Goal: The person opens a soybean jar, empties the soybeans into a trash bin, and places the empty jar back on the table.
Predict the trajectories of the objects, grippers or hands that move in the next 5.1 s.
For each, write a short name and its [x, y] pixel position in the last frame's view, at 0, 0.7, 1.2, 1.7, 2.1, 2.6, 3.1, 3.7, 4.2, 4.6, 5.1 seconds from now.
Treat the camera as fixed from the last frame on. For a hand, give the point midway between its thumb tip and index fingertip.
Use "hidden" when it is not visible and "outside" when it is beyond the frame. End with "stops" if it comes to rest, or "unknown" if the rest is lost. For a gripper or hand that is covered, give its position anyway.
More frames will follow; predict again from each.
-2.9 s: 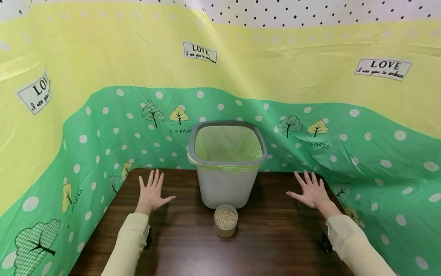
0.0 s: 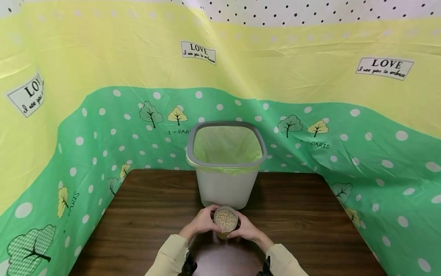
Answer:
clear plastic jar: [225, 224] [229, 208] [232, 199] [230, 202] [232, 201] [234, 202] [235, 201] [234, 197] [236, 199] [237, 192] [235, 196]
round translucent jar lid: [225, 218] [227, 201] [227, 191] [226, 193] [229, 191] [231, 193] [232, 191] [232, 187] stops
left hand: [230, 222] [229, 202] [230, 193] [231, 192] [233, 191] [231, 192] [230, 190] [228, 185] [227, 187] [230, 186] [231, 187]
right hand: [233, 224] [237, 205] [238, 193] [236, 195] [238, 195] [240, 195] [241, 193] stops

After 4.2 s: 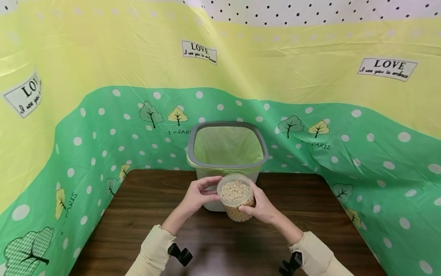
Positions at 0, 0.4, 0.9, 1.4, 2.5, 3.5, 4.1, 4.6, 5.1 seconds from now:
clear plastic jar: [238, 201] [238, 194] [236, 197] [237, 197] [239, 197] [237, 196] [243, 194] [249, 197] [251, 199]
round translucent jar lid: [234, 190] [236, 186] [234, 188] [234, 188] [235, 187] [230, 183] [216, 181] [204, 186] [189, 197]
left hand: [228, 188] [232, 188] [232, 189] [233, 187] [233, 185] [233, 182] [218, 180] [205, 187] [190, 198]
right hand: [244, 192] [245, 191] [243, 193] [244, 191] [244, 190] [243, 191] [250, 189] [257, 192] [259, 195]

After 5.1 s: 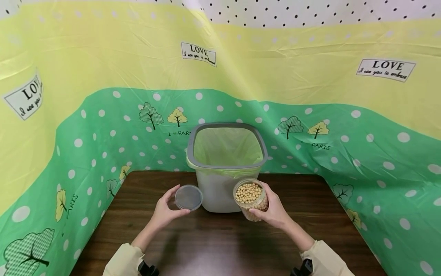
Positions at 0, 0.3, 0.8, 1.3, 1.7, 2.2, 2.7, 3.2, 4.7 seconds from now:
round translucent jar lid: [188, 198] [182, 205] [176, 220] [176, 228] stops
left hand: [190, 199] [184, 207] [179, 221] [179, 229] [179, 232] [179, 235] [176, 227] [177, 195] [201, 153]

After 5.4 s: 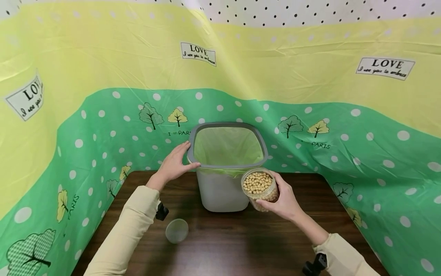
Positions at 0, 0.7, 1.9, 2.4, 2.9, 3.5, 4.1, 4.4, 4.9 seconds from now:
clear plastic jar: [260, 189] [272, 165] [270, 136] [266, 133] stops
right hand: [267, 186] [280, 162] [277, 135] [274, 133] stops

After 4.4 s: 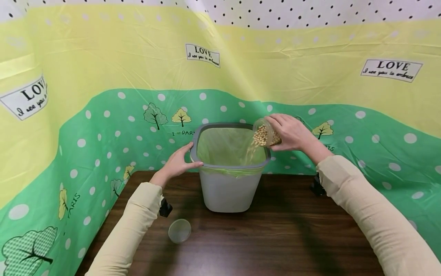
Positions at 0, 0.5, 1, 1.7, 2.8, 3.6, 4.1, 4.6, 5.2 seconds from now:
clear plastic jar: [267, 133] [267, 133] [266, 133] [265, 133] [260, 134] [259, 135] [262, 131] [284, 133] [299, 165]
right hand: [275, 133] [275, 135] [274, 135] [273, 135] [265, 135] [265, 139] [270, 133] [293, 133] [309, 162]

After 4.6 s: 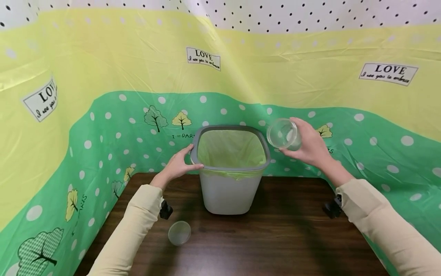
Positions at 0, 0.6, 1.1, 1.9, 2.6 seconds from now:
clear plastic jar: [284, 135] [299, 167] [294, 195] [282, 214] [283, 218]
right hand: [293, 135] [309, 165] [304, 192] [292, 212] [293, 218]

